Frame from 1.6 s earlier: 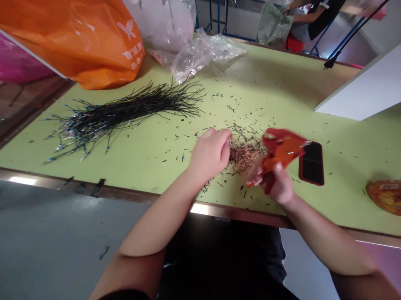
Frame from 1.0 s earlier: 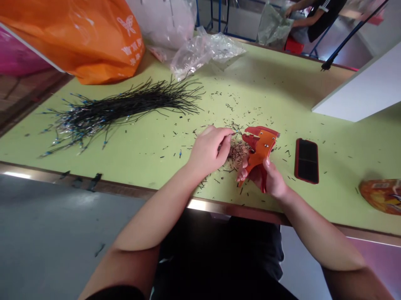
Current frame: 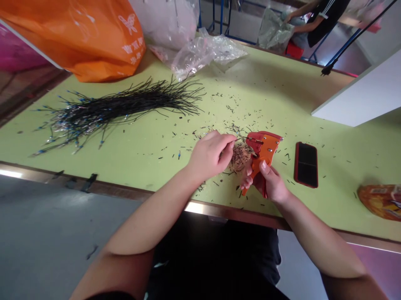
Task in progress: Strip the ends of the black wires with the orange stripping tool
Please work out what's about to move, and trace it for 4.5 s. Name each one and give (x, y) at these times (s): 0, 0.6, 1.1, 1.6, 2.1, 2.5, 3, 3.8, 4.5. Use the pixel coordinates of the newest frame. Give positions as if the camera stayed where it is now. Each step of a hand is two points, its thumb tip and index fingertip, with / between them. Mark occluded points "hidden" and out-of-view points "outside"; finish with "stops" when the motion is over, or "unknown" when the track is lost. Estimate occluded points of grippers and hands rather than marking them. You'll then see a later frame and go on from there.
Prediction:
orange and red wire stripper: (263, 156) (260, 155) (260, 156) (266, 158) (265, 163) (351, 151) (271, 154) (269, 154) (270, 151)
thin black wire: (240, 139) (240, 139) (240, 141) (243, 141) (244, 145) (213, 121) (240, 140) (249, 154) (250, 155)
left hand: (229, 143)/(235, 144) (230, 144)/(235, 144) (229, 144)/(235, 146) (232, 145)/(236, 147) (234, 149)/(238, 153) (210, 129)/(219, 131) (232, 145)/(235, 145) (246, 162)/(245, 168) (246, 161)/(241, 169)
right hand: (262, 161)/(249, 176) (272, 159)/(246, 174) (260, 163)/(248, 178) (264, 171)/(248, 181) (275, 170)/(258, 188) (359, 153)/(324, 167) (274, 167)/(247, 167) (264, 166)/(248, 157) (264, 163)/(250, 151)

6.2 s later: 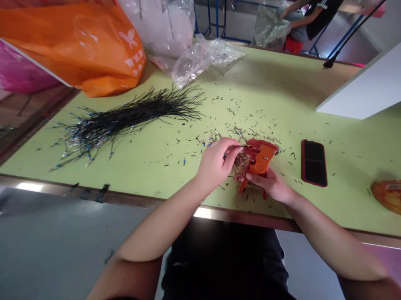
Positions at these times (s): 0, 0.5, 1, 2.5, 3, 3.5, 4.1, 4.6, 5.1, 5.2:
orange and red wire stripper: (260, 161) (261, 162) (260, 164) (273, 155) (274, 156) (279, 156) (282, 159) (282, 149) (287, 136) (268, 141)
thin black wire: (244, 147) (246, 148) (244, 151) (259, 159) (255, 159) (261, 162) (266, 166) (256, 155) (230, 138) (229, 138)
left hand: (238, 148)/(239, 147) (236, 148)/(239, 147) (236, 149)/(240, 151) (250, 162)/(256, 163) (250, 163)/(254, 167) (255, 169)/(262, 170) (259, 175)/(264, 176) (247, 155)/(252, 156) (226, 139)/(231, 137) (224, 139)/(228, 138)
right hand: (246, 175)/(243, 175) (252, 175)/(249, 182) (250, 173)/(250, 186) (271, 164)/(250, 161) (268, 165)/(251, 159) (263, 166)/(247, 165) (273, 166)/(255, 169) (287, 146)/(262, 159) (274, 144)/(272, 149) (263, 151)/(267, 151)

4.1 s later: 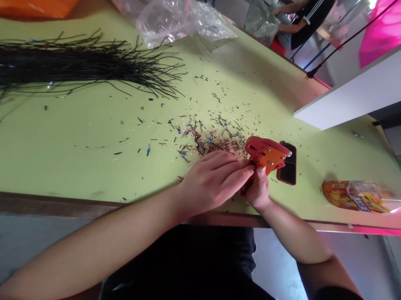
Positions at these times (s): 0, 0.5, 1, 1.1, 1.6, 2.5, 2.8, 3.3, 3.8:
orange and red wire stripper: (266, 158) (273, 150) (277, 137) (255, 140) (238, 148) (242, 153) stops
thin black wire: (254, 166) (244, 152) (214, 128) (211, 129) hidden hidden hidden hidden hidden
left hand: (246, 175)/(251, 177) (235, 152)/(240, 153) (210, 129)/(215, 128) (206, 129)/(211, 129) (194, 121)/(199, 118) (222, 181)/(221, 168) (240, 211)/(232, 202) (218, 288)/(201, 288) (220, 287)/(206, 286)
right hand: (259, 165)/(236, 166) (277, 147)/(248, 157) (261, 143)/(257, 147) (247, 148)/(250, 149) (235, 153)/(240, 146) (283, 171)/(231, 173) (292, 267)/(227, 257) unknown

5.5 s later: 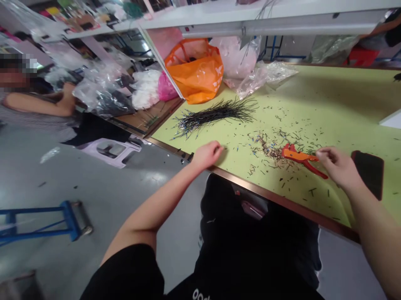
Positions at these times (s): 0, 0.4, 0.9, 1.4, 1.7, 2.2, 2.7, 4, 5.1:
orange and red wire stripper: (300, 157) (300, 157) (300, 157) (300, 157) (300, 157) (300, 157) (300, 157) (342, 152) (333, 149)
thin black wire: hidden hidden hidden (249, 112) (296, 161) (293, 158) (272, 138) (260, 152) (310, 145)
left hand: (222, 149)/(218, 151) (211, 124)/(210, 125) unknown
right hand: (309, 156)/(312, 156) (296, 168)/(299, 149) (281, 175)/(278, 158) (279, 180)/(270, 170) (277, 182)/(266, 176) (278, 178)/(267, 173) (291, 172)/(289, 157) (319, 161)/(316, 151) (306, 154)/(305, 151)

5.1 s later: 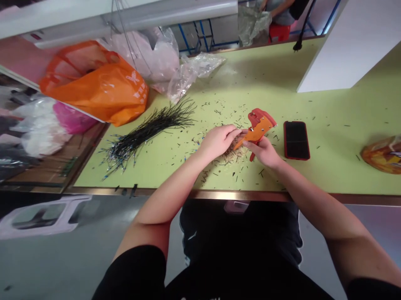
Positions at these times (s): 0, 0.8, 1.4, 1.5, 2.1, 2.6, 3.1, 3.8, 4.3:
orange and red wire stripper: (258, 130) (240, 138) (242, 137) (242, 138) (244, 135) (266, 118) (251, 127) (255, 128) (236, 126)
thin black wire: (244, 131) (231, 132) (233, 135) (233, 135) (233, 134) (204, 116) (226, 132) (228, 132) (230, 132)
left hand: (238, 131)/(234, 140) (226, 131)/(228, 135) (228, 134)/(230, 140) (228, 134)/(230, 140) (229, 135)/(230, 141) (198, 120)/(205, 127) (222, 132)/(224, 136) (225, 131)/(227, 135) (225, 133)/(227, 134)
right hand: (240, 142)/(241, 139) (241, 149)/(240, 157) (242, 144)/(246, 159) (241, 144)/(246, 160) (243, 140)/(247, 158) (267, 130)/(262, 145) (254, 139)/(244, 146) (246, 139)/(245, 133) (233, 137)/(233, 141)

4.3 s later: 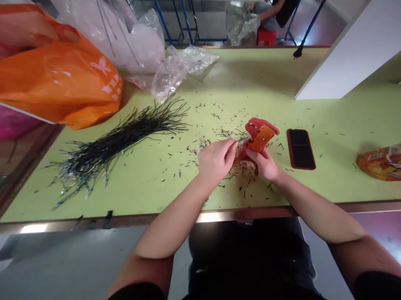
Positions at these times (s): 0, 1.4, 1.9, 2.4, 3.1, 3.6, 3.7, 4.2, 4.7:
orange and red wire stripper: (258, 140) (263, 140) (265, 137) (257, 152) (255, 152) (294, 134) (272, 140) (258, 146) (262, 144)
thin black wire: (240, 142) (249, 150) (251, 151) (241, 143) (235, 142) (211, 124) (226, 132) (245, 149) (248, 152)
left hand: (235, 143)/(235, 144) (245, 154)/(246, 157) (245, 156)/(245, 160) (234, 143)/(235, 147) (232, 141)/(232, 148) (203, 124)/(205, 130) (221, 134)/(220, 138) (241, 152)/(241, 157) (244, 155)/(243, 162)
right hand: (246, 149)/(242, 152) (260, 144)/(252, 157) (270, 136)/(256, 158) (268, 147)/(250, 171) (255, 153)/(252, 174) (297, 129)/(280, 144) (273, 142)/(258, 154) (257, 151)/(244, 158) (261, 147)/(241, 151)

